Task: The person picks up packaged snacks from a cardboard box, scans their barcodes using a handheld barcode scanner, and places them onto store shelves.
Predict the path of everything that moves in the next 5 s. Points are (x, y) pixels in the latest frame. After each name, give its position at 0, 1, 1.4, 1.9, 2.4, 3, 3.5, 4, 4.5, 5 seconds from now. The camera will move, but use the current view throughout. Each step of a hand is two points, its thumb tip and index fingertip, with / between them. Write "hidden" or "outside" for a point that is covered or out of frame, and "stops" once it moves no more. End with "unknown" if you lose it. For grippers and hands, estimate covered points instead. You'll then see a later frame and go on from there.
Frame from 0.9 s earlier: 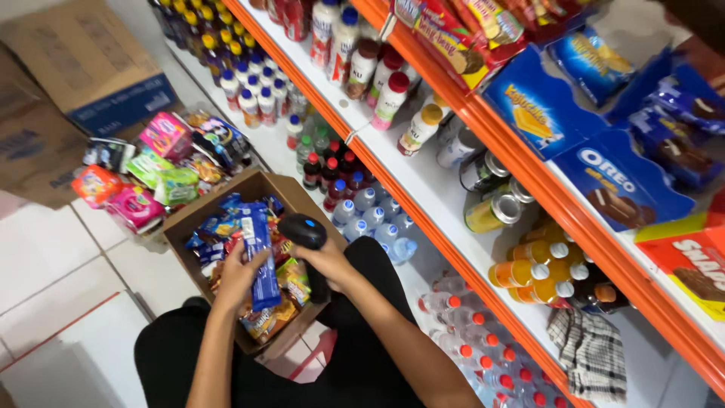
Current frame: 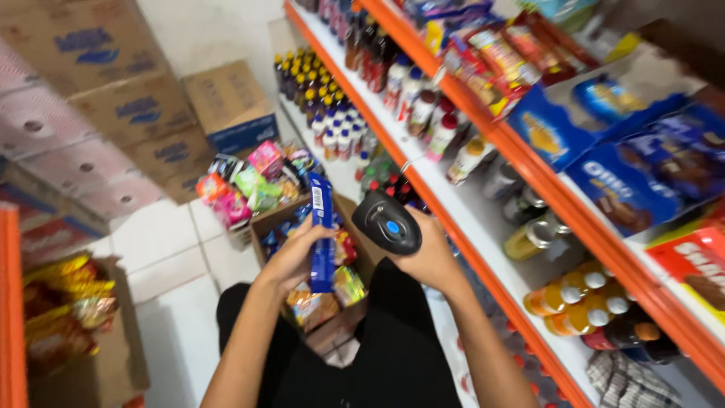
black handheld barcode scanner: (387, 224) (480, 129) (411, 170) (338, 237) (330, 229) (329, 232) (341, 221) (339, 223) (329, 234) (348, 227)
long blue cookie pack: (322, 232) (490, 23) (470, 18) hidden hidden hidden hidden hidden hidden hidden
small blue Oreo packet: hidden hidden hidden hidden hidden hidden (319, 236) (314, 235) (312, 237) (326, 265)
left hand: (331, 227)/(333, 209) (472, 47)/(487, 34) (448, 26)/(462, 13) (290, 262)/(288, 252) (301, 268)/(298, 248) (299, 250)/(296, 247) (310, 234)/(304, 224) (319, 238)/(315, 226) (311, 245)/(307, 226) (325, 278)/(317, 261)
right hand: (385, 245)/(387, 222) (459, 150)/(467, 134) (400, 190)/(402, 171) (331, 250)/(333, 240) (327, 239)/(331, 231) (330, 243)/(332, 232) (330, 235)/(331, 229) (333, 236)/(337, 232) (332, 245)/(331, 232) (342, 242)/(342, 238)

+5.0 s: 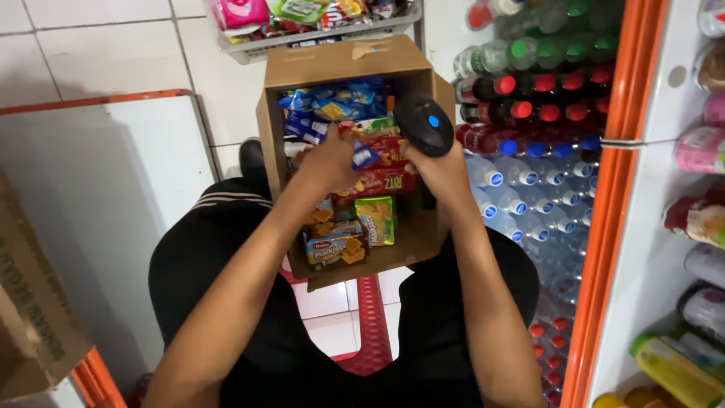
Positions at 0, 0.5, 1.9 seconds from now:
black handheld barcode scanner: (425, 125) (424, 134) outside
small blue Oreo packet: (361, 155) (371, 126) hidden
left hand: (354, 178)/(349, 139) (384, 140)/(370, 132) unknown
right hand: (405, 149)/(406, 138) (401, 157)/(404, 141) outside

